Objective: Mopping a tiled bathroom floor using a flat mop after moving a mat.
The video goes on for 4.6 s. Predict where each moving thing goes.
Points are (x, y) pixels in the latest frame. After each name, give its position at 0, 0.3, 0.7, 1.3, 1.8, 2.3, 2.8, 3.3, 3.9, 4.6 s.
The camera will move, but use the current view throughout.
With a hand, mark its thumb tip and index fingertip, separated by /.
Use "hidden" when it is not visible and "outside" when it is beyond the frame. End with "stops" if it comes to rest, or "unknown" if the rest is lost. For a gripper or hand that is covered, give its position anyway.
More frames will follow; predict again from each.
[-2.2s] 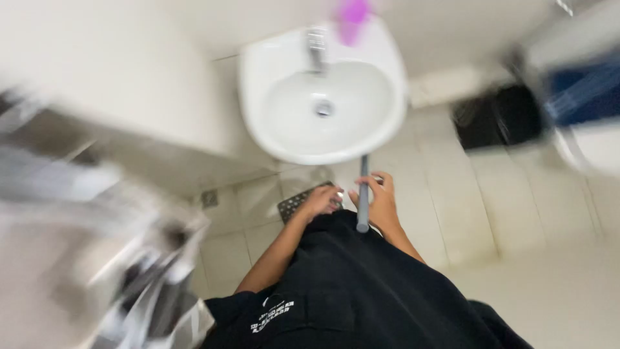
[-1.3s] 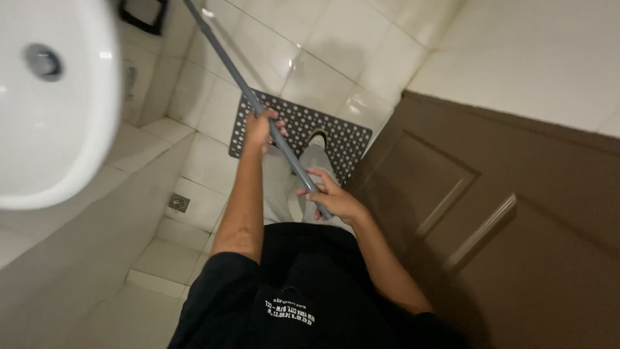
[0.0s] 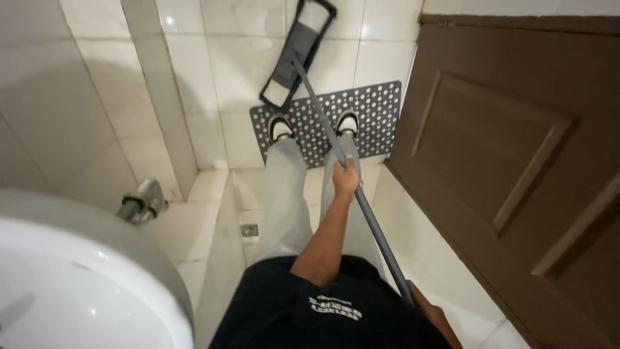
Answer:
flat mop with grey handle: (325, 121) (304, 101) (290, 28) (409, 52) outside outside (438, 56) outside outside outside
left hand: (349, 155)/(351, 164) (343, 148)/(328, 141) (338, 98)/(307, 89) (434, 150)/(411, 127) outside (320, 144)/(314, 141) (306, 156)/(305, 154) (311, 175)/(309, 172) (304, 163)/(303, 161) (338, 122)/(338, 115)
right hand: (412, 298)/(413, 277) (387, 248)/(393, 230) (372, 168)/(369, 156) (434, 220)/(421, 223) outside/(473, 14) (512, 37)/(495, 62) (472, 216)/(462, 230) outside (451, 132)/(447, 145) outside

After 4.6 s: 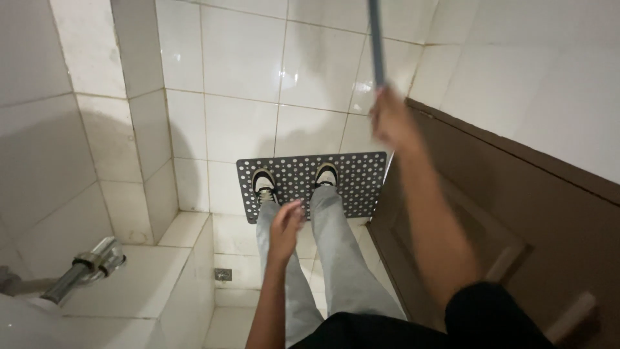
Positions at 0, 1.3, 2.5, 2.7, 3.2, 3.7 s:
flat mop with grey handle: (376, 44) hidden (370, 119) (338, 191) (222, 331) outside
left hand: (297, 214)/(300, 205) (336, 167)/(333, 157) (368, 253)/(364, 225) (379, 299)/(386, 267) (311, 341)/(301, 340) outside

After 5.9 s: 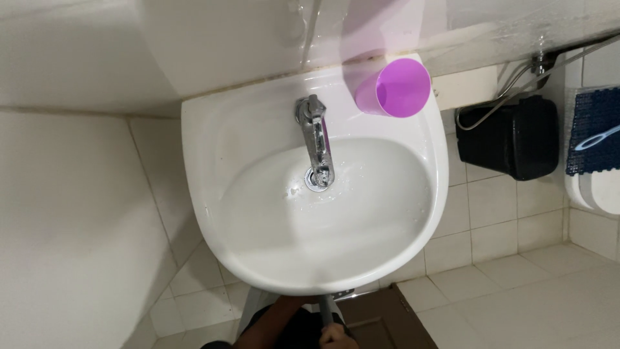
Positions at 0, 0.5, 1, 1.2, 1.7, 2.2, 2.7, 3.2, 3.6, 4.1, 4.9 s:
flat mop with grey handle: (326, 310) (364, 306) (383, 313) (375, 289) (442, 274) (456, 289) (439, 286) (447, 259) (418, 288) (497, 302) (530, 303)
left hand: (309, 246)/(313, 244) (353, 247)/(355, 242) (379, 265)/(381, 259) (367, 292)/(371, 290) (400, 305)/(397, 305) (415, 314)/(408, 312) (400, 321)/(393, 321) (404, 295)/(394, 287) (373, 346)/(366, 330) (458, 342)/(452, 329) (300, 282)/(291, 281)

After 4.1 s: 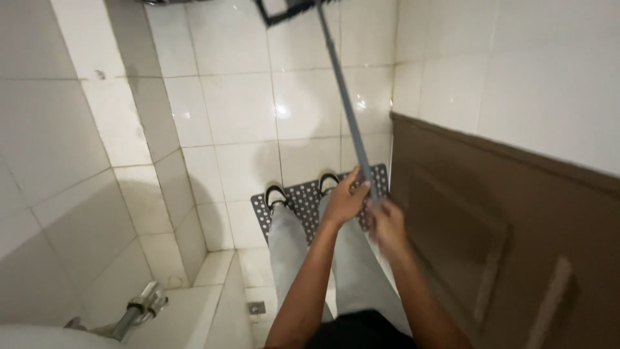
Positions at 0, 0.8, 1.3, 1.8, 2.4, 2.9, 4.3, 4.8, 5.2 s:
flat mop with grey handle: (341, 85) (354, 23) (364, 54) (393, 18) (351, 37) (349, 8) (385, 75) (368, 178) (363, 219)
left hand: (365, 183)/(358, 171) (284, 290)/(287, 291) (285, 278)/(286, 280) (286, 274)/(289, 276) (289, 261)/(292, 259) (338, 99)/(329, 88) (382, 157)/(377, 137) (350, 333)/(349, 309) (358, 291)/(348, 284)
right hand: (370, 202)/(368, 210) (356, 77)/(352, 89) (398, 171)/(398, 166) (416, 82)/(419, 70) (383, 107)/(389, 113) (348, 25)/(347, 32) (386, 138)/(376, 144) (362, 306)/(350, 308) outside/(340, 343)

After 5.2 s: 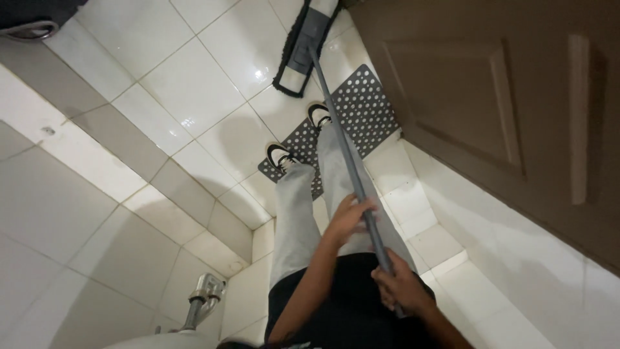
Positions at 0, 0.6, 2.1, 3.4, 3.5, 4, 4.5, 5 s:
flat mop with grey handle: (337, 126) (305, 74) (226, 161) (218, 217) (209, 201) (224, 140) (278, 92) outside
left hand: (367, 197)/(358, 196) (328, 106)/(326, 115) (273, 154)/(245, 157) (276, 216)/(266, 215) (259, 198)/(248, 197) (290, 157)/(263, 155) (343, 132)/(317, 126) (282, 205)/(276, 198)
right hand: (373, 271)/(369, 252) (349, 180)/(340, 159) (328, 206)/(313, 185) (339, 257)/(331, 241) (323, 243)/(314, 227) (346, 218)/(340, 207) (392, 197)/(390, 193) outside

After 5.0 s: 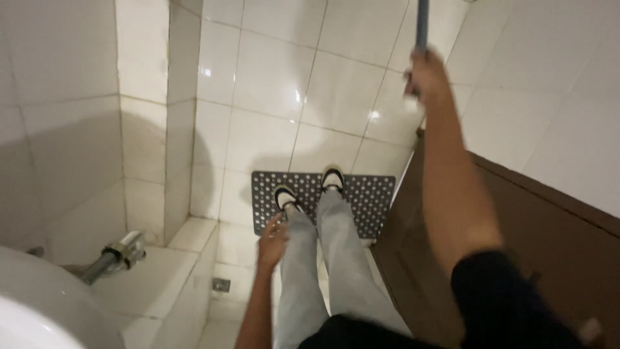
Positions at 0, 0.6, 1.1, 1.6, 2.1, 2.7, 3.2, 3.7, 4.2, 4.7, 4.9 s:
flat mop with grey handle: (422, 27) (416, 91) (387, 233) (404, 207) (380, 220) (329, 168) (277, 237) (327, 236) (279, 274) (240, 321) (232, 299)
left hand: (282, 223)/(279, 212) (255, 284)/(253, 275) outside (262, 318)/(266, 312) (355, 300)/(358, 289) (310, 261)/(309, 266) outside (358, 337)/(361, 339) outside (242, 327)/(253, 308) (257, 258)/(272, 253)
right hand: (415, 49)/(412, 54) (424, 219)/(421, 217) (416, 329)/(410, 323) (430, 267)/(432, 268) (368, 335)/(372, 298) (298, 297)/(309, 266) (309, 329)/(306, 305) (346, 302)/(350, 275) (299, 313)/(302, 287) outside/(267, 329) outside

